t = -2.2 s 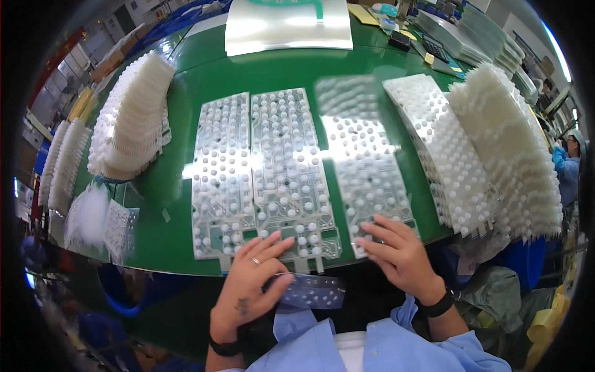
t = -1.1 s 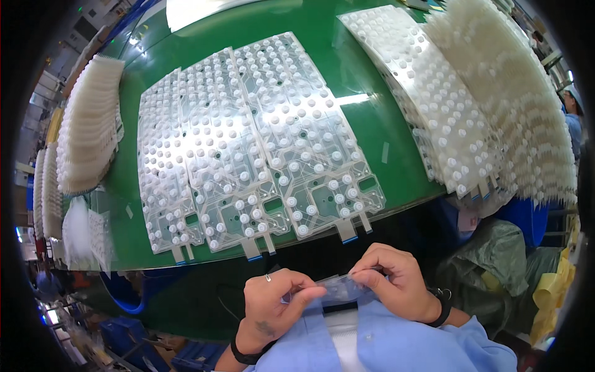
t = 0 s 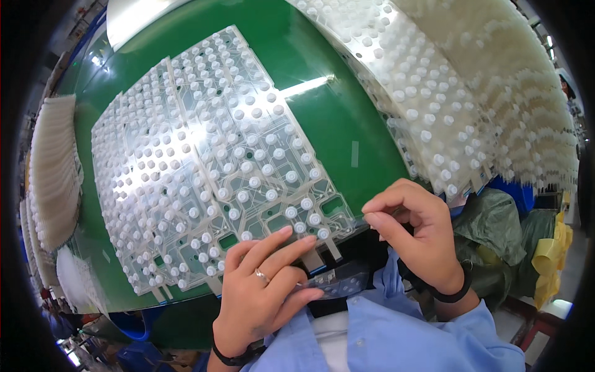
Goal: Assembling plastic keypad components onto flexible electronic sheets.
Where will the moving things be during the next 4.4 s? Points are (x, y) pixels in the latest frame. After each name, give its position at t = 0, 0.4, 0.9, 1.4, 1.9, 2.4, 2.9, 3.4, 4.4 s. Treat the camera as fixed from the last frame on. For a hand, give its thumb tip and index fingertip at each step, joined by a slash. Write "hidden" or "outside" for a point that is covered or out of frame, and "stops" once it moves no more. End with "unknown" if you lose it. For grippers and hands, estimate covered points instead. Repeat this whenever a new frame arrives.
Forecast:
clear keypad membrane sheet with white domes: (249, 130) (249, 130) (249, 131) (249, 130) (247, 146) (255, 146) stops
transparent sticker backing strip: (337, 281) (332, 282) (332, 282) (329, 282) (316, 295) (347, 287) (349, 278) stops
left hand: (320, 292)/(296, 284) (319, 300)/(293, 293) (318, 300)/(293, 295) (318, 296)/(293, 293) (303, 304)/(278, 307) (332, 303)/(307, 303) (335, 294)/(312, 293) stops
right hand: (370, 218)/(368, 211) (341, 197)/(338, 191) (340, 196)/(339, 192) (342, 196)/(338, 180) (350, 292)/(345, 267) (374, 237)/(372, 227) (356, 216)/(352, 212) (357, 215)/(354, 210) (356, 225)/(350, 211)

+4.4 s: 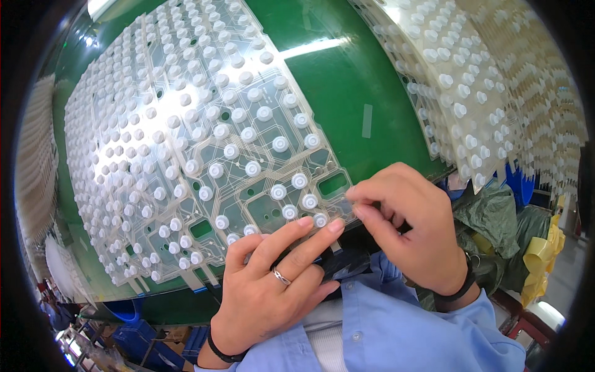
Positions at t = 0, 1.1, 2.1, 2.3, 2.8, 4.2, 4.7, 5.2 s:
clear keypad membrane sheet with white domes: (237, 107) (289, 63) stops
clear keypad membrane sheet with white domes: (141, 144) (141, 144) (176, 138) (177, 138) (176, 139) (173, 142) (176, 144) (177, 146)
transparent sticker backing strip: (346, 265) (260, 299) (289, 288) (288, 287) (287, 288) (296, 281) (291, 284) (289, 284)
left hand: (325, 286)/(305, 284) (259, 302)/(231, 305) (276, 310)/(244, 303) (276, 310)/(243, 305) (276, 310)/(242, 306) (272, 296)/(250, 297) (272, 299)/(247, 303) (272, 301)/(246, 304)
right hand: (362, 209)/(356, 192) (298, 313)/(292, 307) (275, 209)/(272, 203) (275, 207)/(271, 203) (274, 210)/(272, 203) (285, 234)/(282, 227) (281, 227)/(272, 223) (280, 223)/(272, 218)

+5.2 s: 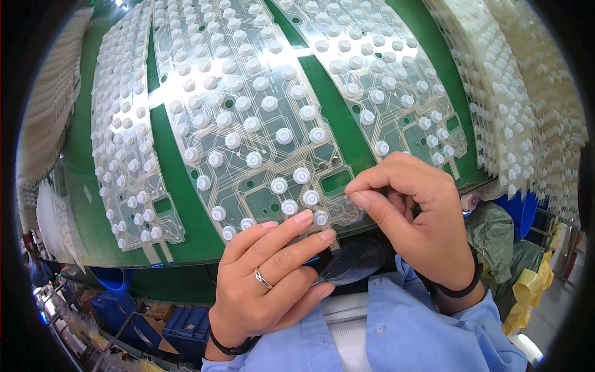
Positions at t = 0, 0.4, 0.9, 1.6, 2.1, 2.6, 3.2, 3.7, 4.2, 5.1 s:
clear keypad membrane sheet with white domes: (370, 59) (370, 59) (370, 59) (289, 19) (323, 43) (396, 52) stops
clear keypad membrane sheet with white domes: (242, 100) (240, 102) (232, 94) (223, 79) (315, 52) hidden hidden hidden hidden hidden
clear keypad membrane sheet with white domes: (125, 126) (125, 126) (125, 126) (125, 126) (113, 126) (176, 111) (193, 105) (200, 104) (201, 107) (205, 109)
transparent sticker backing strip: (351, 264) (351, 263) (354, 271) (360, 268) (205, 260) (322, 292) (330, 270) (324, 279) stops
left hand: (327, 282)/(300, 285) (332, 283)/(302, 282) (325, 287)/(295, 285) (340, 277)/(322, 275) (180, 267)/(171, 261) (335, 296)/(309, 293) (301, 274)/(264, 274) (308, 289)/(265, 287) stops
right hand: (364, 197)/(357, 191) (362, 205)/(355, 193) (408, 196)/(433, 120) (389, 238)/(360, 221) (359, 228)/(371, 157) (335, 303)/(329, 293) (382, 219)/(383, 211) (335, 186)/(333, 182) stops

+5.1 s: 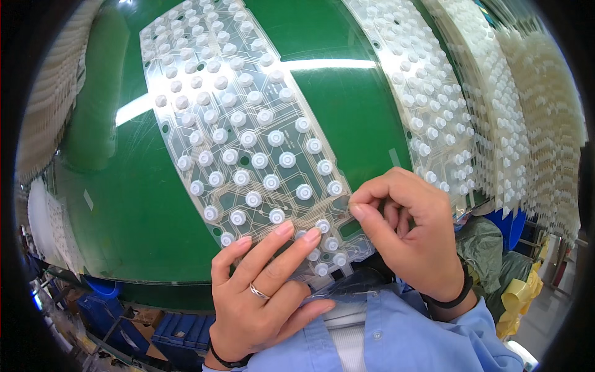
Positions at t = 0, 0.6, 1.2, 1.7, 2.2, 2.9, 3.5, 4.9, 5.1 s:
clear keypad membrane sheet with white domes: (242, 126) (248, 140) (248, 140) (244, 131) (245, 136) (243, 136) (244, 134) (334, 183) (384, 60)
transparent sticker backing strip: (346, 294) (326, 317) (360, 332) (348, 281) (351, 283) (351, 279) (348, 278) (383, 332) (389, 323)
left hand: (331, 305)/(287, 304) (339, 325)/(312, 313) (358, 334)/(332, 323) (333, 301)/(306, 299) (328, 300)/(308, 304) (330, 302)/(308, 301) (328, 300)/(306, 302) (346, 367)/(312, 360) (353, 354)/(323, 351)
right hand: (360, 209)/(361, 205) (355, 322)/(349, 297) (391, 335)/(398, 334) (377, 233)/(374, 224) (362, 224)/(360, 218) (363, 224)/(357, 216) (363, 228)/(358, 217) (450, 235)/(441, 186) (472, 200)/(473, 150)

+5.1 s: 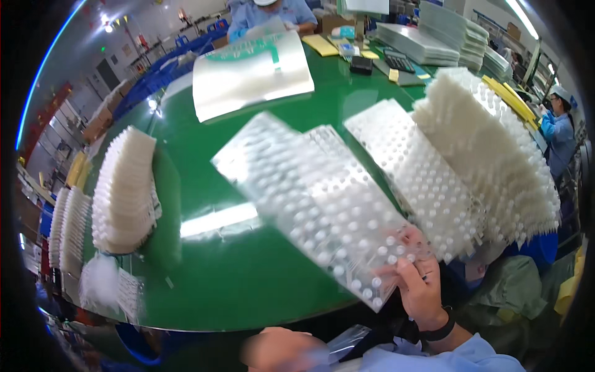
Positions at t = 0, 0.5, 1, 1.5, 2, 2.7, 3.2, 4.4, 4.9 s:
clear keypad membrane sheet with white domes: (316, 209) (337, 221) (334, 245) (412, 174) (423, 172) stops
transparent sticker backing strip: (344, 344) (348, 337) (351, 330) (355, 324) hidden hidden hidden hidden hidden
clear keypad membrane sheet with white domes: hidden hidden hidden hidden hidden (116, 174) (104, 165) (243, 236) (287, 227)
clear keypad membrane sheet with white domes: hidden hidden hidden hidden hidden hidden hidden (208, 243) (245, 244)
clear keypad membrane sheet with white domes: hidden hidden hidden hidden hidden hidden hidden (217, 281) (211, 258)
left hand: (318, 360)/(302, 359) (355, 315)/(346, 312) (351, 338)/(344, 335) (336, 335)/(326, 335) (100, 306)/(97, 304) (112, 228)/(111, 218) (97, 207)/(99, 199) (225, 349)/(225, 308) (228, 320)/(230, 295)
right hand: (401, 262)/(399, 230) (400, 286)/(406, 261) (392, 301)/(398, 269) (472, 228)/(477, 210) (485, 250)/(492, 236) (357, 276)/(350, 271) (356, 278)/(350, 274) (271, 301)/(257, 277) (308, 318)/(281, 289)

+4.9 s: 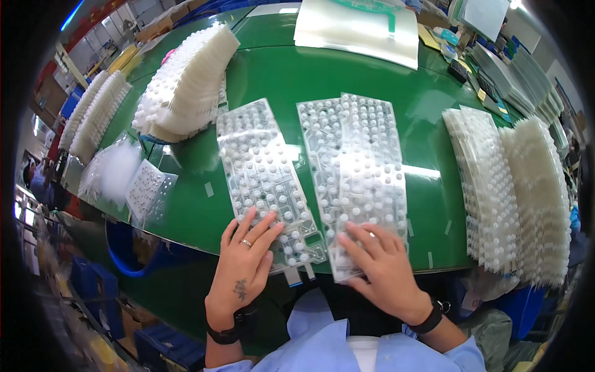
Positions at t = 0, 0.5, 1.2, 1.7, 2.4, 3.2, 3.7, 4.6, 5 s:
clear keypad membrane sheet with white domes: (372, 177) (368, 173) (412, 175) (408, 169) (407, 181) (407, 181) (407, 181) (406, 187) (412, 190)
clear keypad membrane sheet with white domes: (325, 177) (323, 172) (346, 164) (341, 167) stops
clear keypad membrane sheet with white domes: (265, 181) (275, 176) (273, 164) stops
transparent sticker backing strip: hidden hidden hidden hidden (386, 258) (395, 308) (408, 305) (404, 304) (413, 297)
left hand: (264, 256)/(279, 228) (260, 249)/(281, 225) (318, 261)/(327, 238) (203, 213)/(197, 195) (364, 290)/(353, 252) (382, 310)/(384, 291) (387, 307)/(382, 299) (397, 301)/(397, 290) (407, 302)/(403, 296)
right hand: (353, 277)/(345, 237) (338, 264)/(335, 231) (409, 262)/(405, 241) (397, 265)/(398, 244) (409, 273)/(403, 245) (408, 311)/(415, 293) (426, 305)/(432, 294) (443, 247)/(439, 238) (441, 246)/(438, 239)

